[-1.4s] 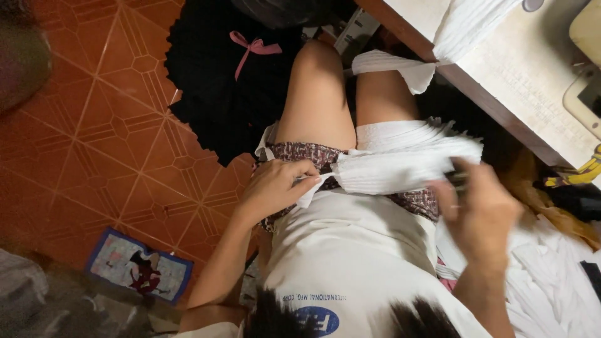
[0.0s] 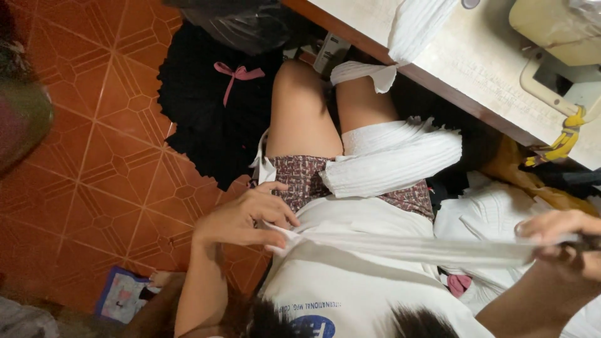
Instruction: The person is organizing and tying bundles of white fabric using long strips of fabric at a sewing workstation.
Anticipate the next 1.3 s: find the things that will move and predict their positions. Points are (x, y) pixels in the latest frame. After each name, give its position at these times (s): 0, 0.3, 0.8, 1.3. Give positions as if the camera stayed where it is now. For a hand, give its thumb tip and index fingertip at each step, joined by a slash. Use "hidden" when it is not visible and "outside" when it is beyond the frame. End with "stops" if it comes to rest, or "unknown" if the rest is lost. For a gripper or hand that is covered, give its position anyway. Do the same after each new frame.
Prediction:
white ribbed fabric piece: (408, 248) (399, 164) stops
green-handled thread snips: hidden (482, 148) (484, 151) (340, 191)
left hand: (290, 242)/(292, 238) (295, 185)/(293, 192) (306, 197)/(310, 192) (317, 206)/(311, 205)
right hand: (540, 244)/(522, 235) (456, 142)/(470, 157) (460, 145)/(480, 141) (340, 199)/(351, 194)

